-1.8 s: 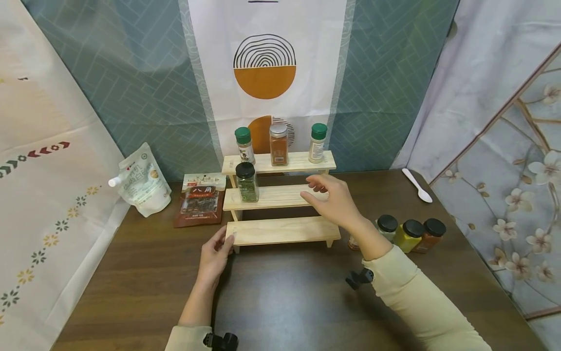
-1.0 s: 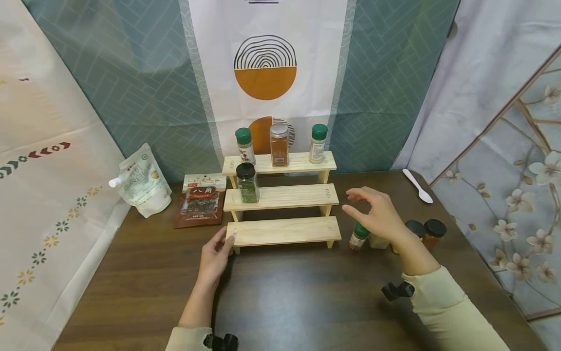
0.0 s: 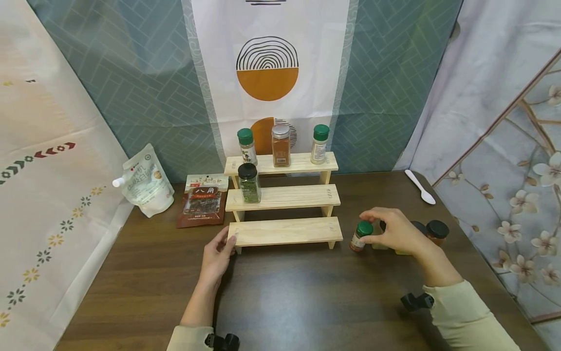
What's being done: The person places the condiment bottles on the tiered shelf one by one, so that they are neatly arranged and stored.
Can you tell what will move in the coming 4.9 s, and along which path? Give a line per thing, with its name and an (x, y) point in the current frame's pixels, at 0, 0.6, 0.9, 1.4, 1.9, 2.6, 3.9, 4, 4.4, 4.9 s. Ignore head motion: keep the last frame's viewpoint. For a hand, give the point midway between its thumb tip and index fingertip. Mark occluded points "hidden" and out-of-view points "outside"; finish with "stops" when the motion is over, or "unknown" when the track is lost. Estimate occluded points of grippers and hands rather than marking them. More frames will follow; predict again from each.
small green-capped bottle of reddish spice: (361, 236) (361, 232) (361, 221) (353, 201) (335, 193) (309, 184) (287, 182) stops
right hand: (358, 230) (360, 228) (360, 216) (351, 193) (332, 184) (305, 174) (299, 176) (304, 178) (323, 186) (348, 193)

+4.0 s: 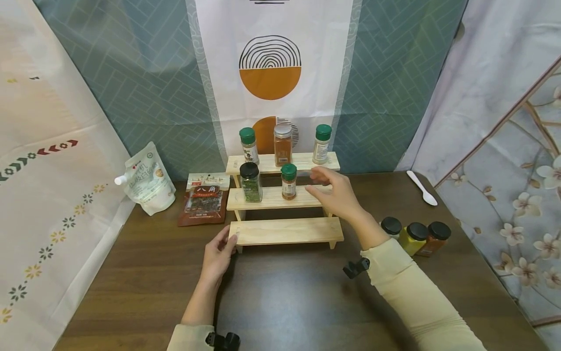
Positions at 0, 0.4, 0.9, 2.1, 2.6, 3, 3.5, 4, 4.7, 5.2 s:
black-capped jar of beige powder: (389, 229) (389, 229) (389, 229) (387, 234) (387, 233) (383, 225) (376, 208) (367, 190) (343, 180) (329, 182)
right hand: (306, 178) (325, 186) (350, 193) (384, 226) (382, 225) (380, 217) (374, 198) (367, 180) (341, 169) (324, 171)

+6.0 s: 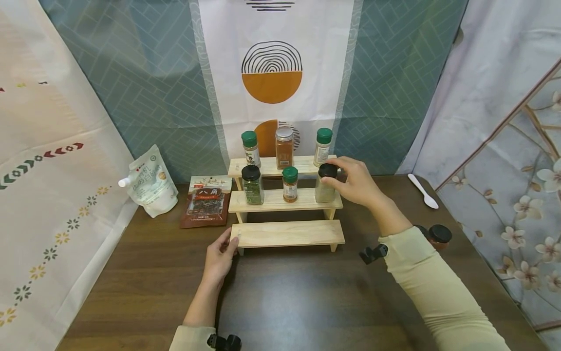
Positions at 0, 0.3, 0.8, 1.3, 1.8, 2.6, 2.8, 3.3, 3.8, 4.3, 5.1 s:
black-capped jar of yellow powder: (422, 232) (422, 232) (422, 232) (422, 232) (422, 232) (422, 232) (422, 232) (409, 243) (407, 241) (393, 232) (357, 225)
right hand: (320, 172) (320, 172) (324, 170) (353, 185) (380, 201) (405, 222) (406, 228) (409, 235) (404, 233) (392, 224) (355, 216)

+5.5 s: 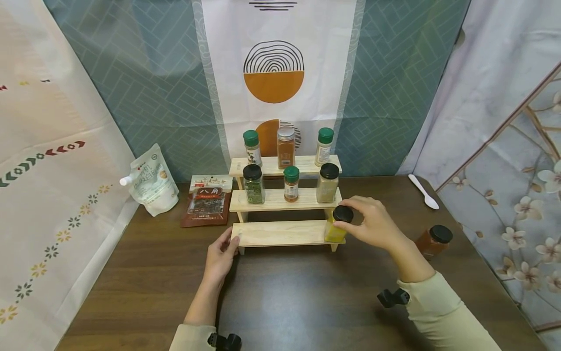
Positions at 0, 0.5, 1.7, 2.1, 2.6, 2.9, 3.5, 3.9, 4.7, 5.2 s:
black-capped jar of yellow powder: (338, 224) (322, 224) (282, 222) (275, 220) stops
right hand: (335, 217) (318, 217) (272, 214) (264, 212) (274, 208) (301, 209) (352, 210) (378, 212) (429, 231) (422, 230)

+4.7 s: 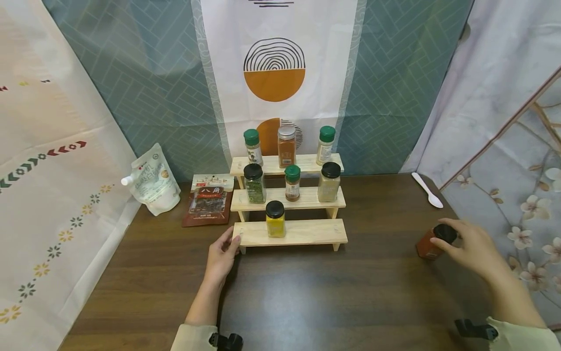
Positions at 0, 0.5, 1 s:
black-capped jar of red powder: (436, 241) (427, 238) (389, 226)
right hand: (433, 231) (425, 229) (388, 219)

